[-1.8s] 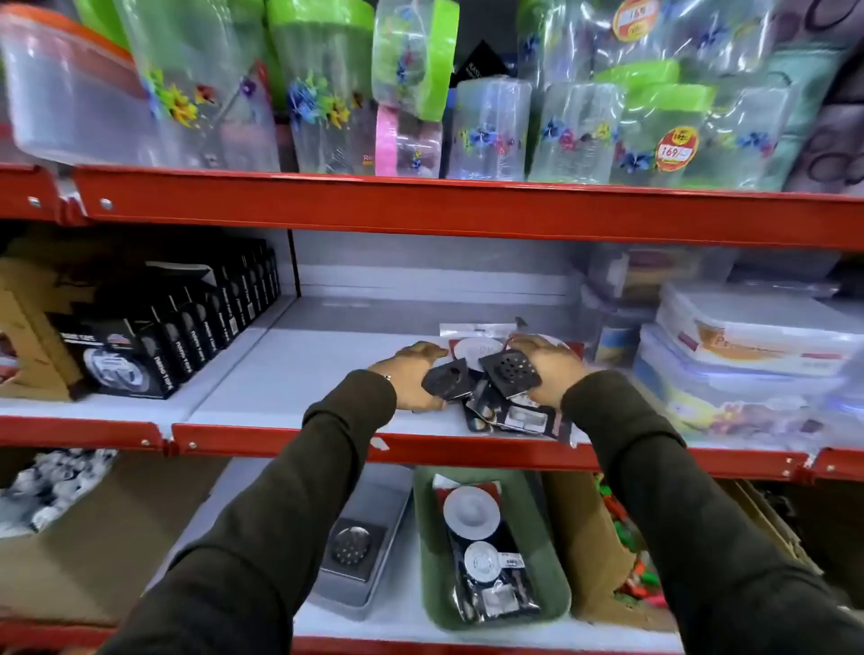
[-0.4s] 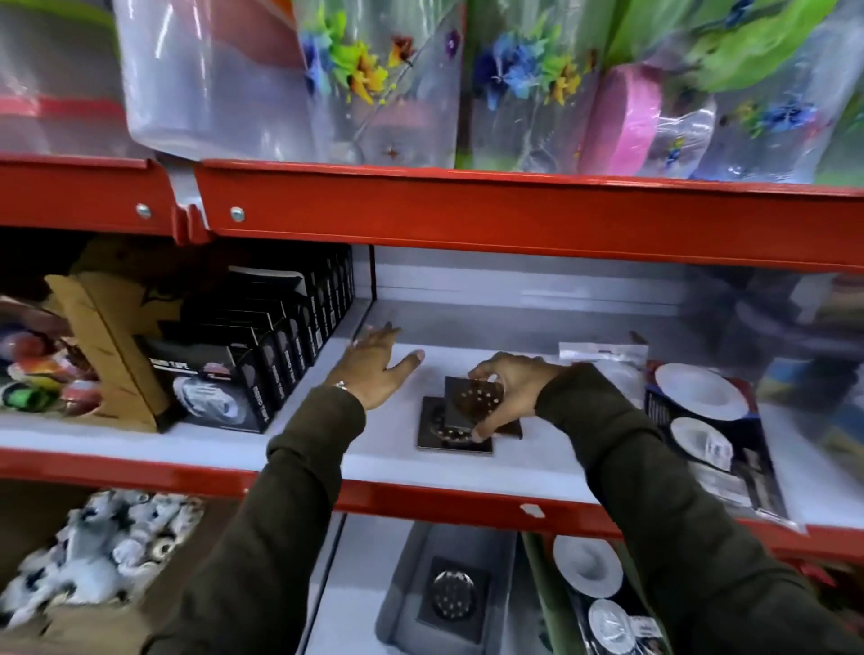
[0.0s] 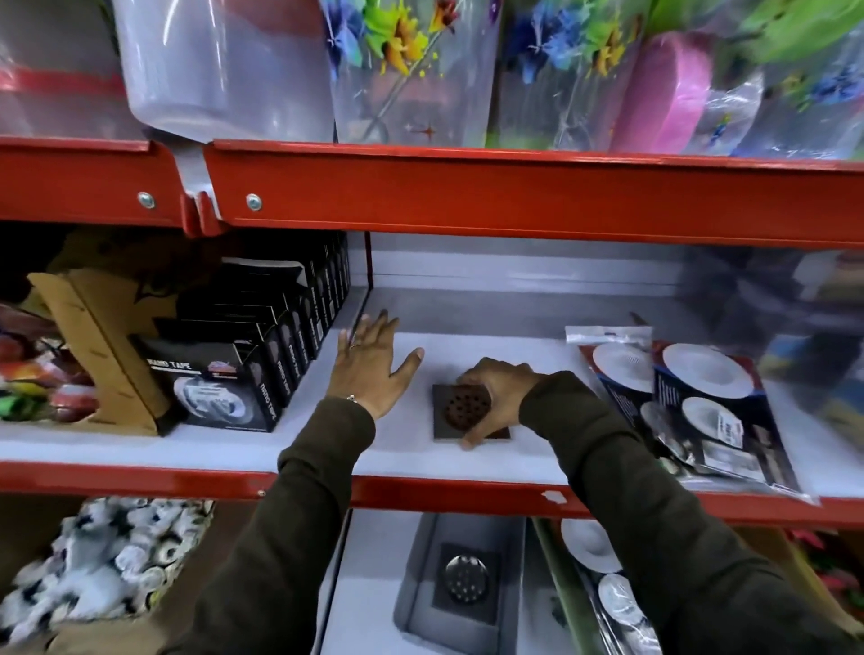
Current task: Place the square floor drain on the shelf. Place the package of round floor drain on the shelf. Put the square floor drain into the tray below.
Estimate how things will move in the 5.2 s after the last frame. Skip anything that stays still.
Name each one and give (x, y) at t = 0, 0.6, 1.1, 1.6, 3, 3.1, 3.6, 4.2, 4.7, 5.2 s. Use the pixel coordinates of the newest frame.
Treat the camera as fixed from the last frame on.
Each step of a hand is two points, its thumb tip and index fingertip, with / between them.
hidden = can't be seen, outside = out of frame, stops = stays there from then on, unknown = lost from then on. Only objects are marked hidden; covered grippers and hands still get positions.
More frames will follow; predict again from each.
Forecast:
square metal floor drain: (461, 428) (461, 428) (461, 428) (461, 428) (461, 428) (461, 428) (461, 428) (461, 428) (476, 420) (475, 597)
square metal floor drain: (468, 411) (471, 412) (471, 412) (471, 412) (475, 399) (493, 411) (465, 580) (458, 612) (458, 612) hidden
package of round white floor drains: (718, 412) (718, 411) (669, 393) (703, 412) stops
left hand: (418, 348)/(393, 315) (664, 390)/(638, 405) (658, 426)/(614, 412) (672, 441)/(657, 443) (409, 434)/(403, 382) (406, 433)/(402, 382) (412, 431)/(403, 379) (412, 433)/(402, 379) (412, 435)/(402, 375) (412, 433)/(408, 380)
right hand: (458, 445)/(461, 383) (732, 393)/(768, 388) (709, 408)/(707, 366) (751, 438)/(748, 425) (478, 440)/(474, 362) (494, 462)/(486, 372) (474, 627)/(481, 569) (436, 467)/(466, 505) (482, 454)/(487, 404) outside/(471, 571)

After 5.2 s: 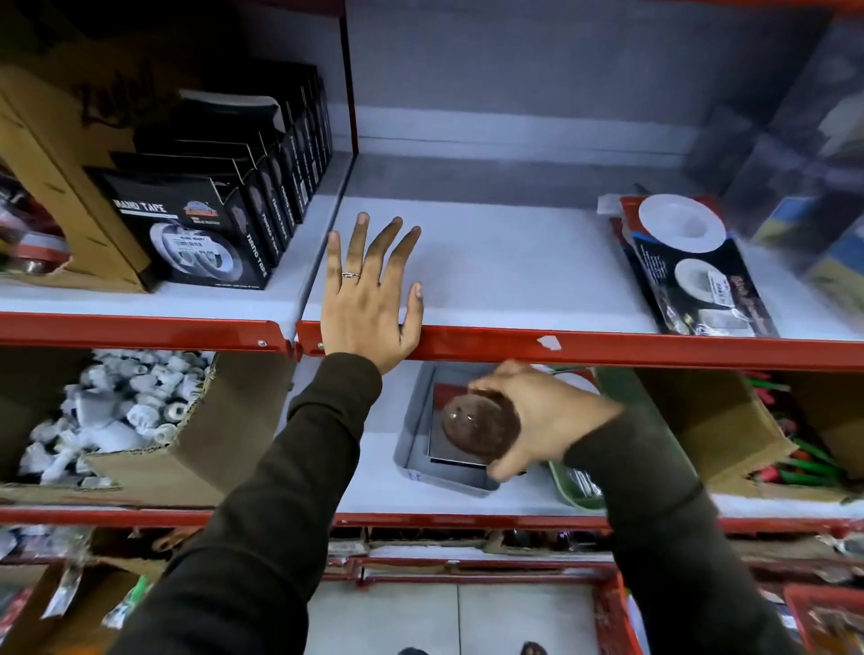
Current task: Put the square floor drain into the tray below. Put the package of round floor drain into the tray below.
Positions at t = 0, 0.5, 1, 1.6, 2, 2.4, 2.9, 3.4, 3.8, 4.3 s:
square metal floor drain: (473, 425) (453, 433) (464, 433) stops
package of round white floor drains: (697, 265) (697, 265) (697, 265) (740, 275) (790, 447) (678, 506) (773, 512) (773, 512) (773, 512) hidden
package of round white floor drains: hidden hidden hidden (814, 297) (814, 297) (814, 297) (814, 297) (732, 269) (785, 391) (657, 476)
left hand: (412, 283)/(406, 229) (412, 282)/(405, 227) (467, 286)/(426, 240) (709, 297)/(683, 311) (714, 543)/(711, 518) (624, 570)/(632, 560) (699, 390)/(684, 389) (682, 285)/(685, 290) (731, 477)/(728, 460) (659, 543)/(622, 510)
right hand: (489, 480)/(468, 408) (456, 465)/(467, 409) (576, 358)/(591, 389) (808, 303)/(798, 279) (857, 535)/(780, 458) (731, 564)/(695, 521) (833, 377)/(818, 364) (765, 297)/(750, 290) (830, 465)/(796, 444) (717, 530)/(693, 507)

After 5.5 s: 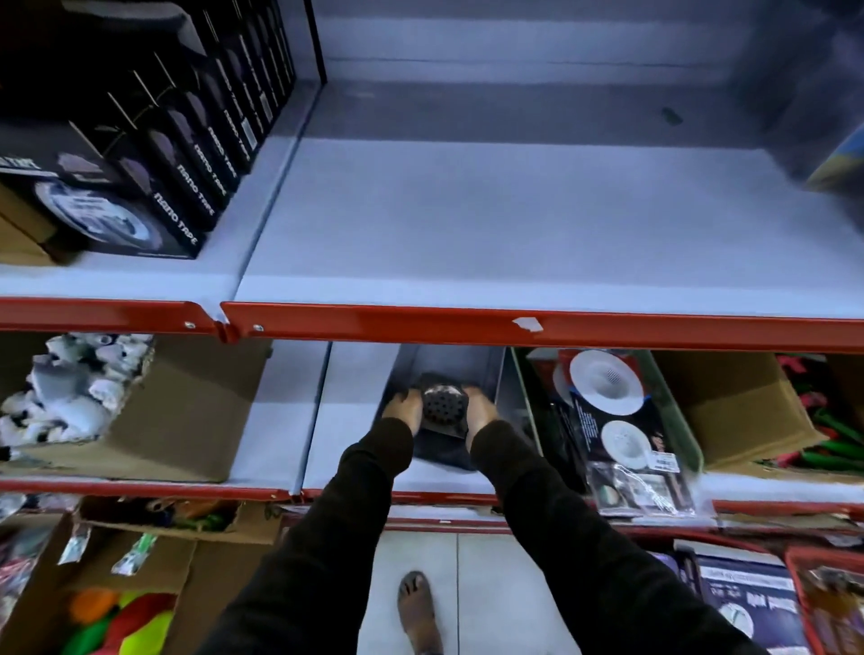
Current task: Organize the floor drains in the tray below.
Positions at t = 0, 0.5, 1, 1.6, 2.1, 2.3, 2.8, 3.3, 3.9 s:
package of round white floor drains: (621, 428) (621, 428) (621, 428) (620, 428) (593, 401) (596, 410) (594, 410) (608, 413) (603, 423)
grey plastic tray: (443, 408) (443, 408) (443, 408) (443, 408) (443, 408) (443, 408) (443, 408) (443, 408) (461, 412)
left hand: (412, 388)/(408, 397) (421, 407)/(415, 404) (440, 381)/(438, 376) (580, 410)/(560, 402) (570, 412)/(548, 388) (574, 429)/(547, 399) (561, 369)/(541, 375) (558, 419)/(527, 383) (501, 522)/(501, 475)
right hand: (461, 391)/(448, 402) (443, 416)/(456, 405) (448, 410)/(456, 378) (639, 405)/(668, 390) (624, 406)/(624, 403) (628, 423)/(629, 411) (619, 356)/(597, 368) (635, 393)/(638, 369) (569, 541)/(555, 496)

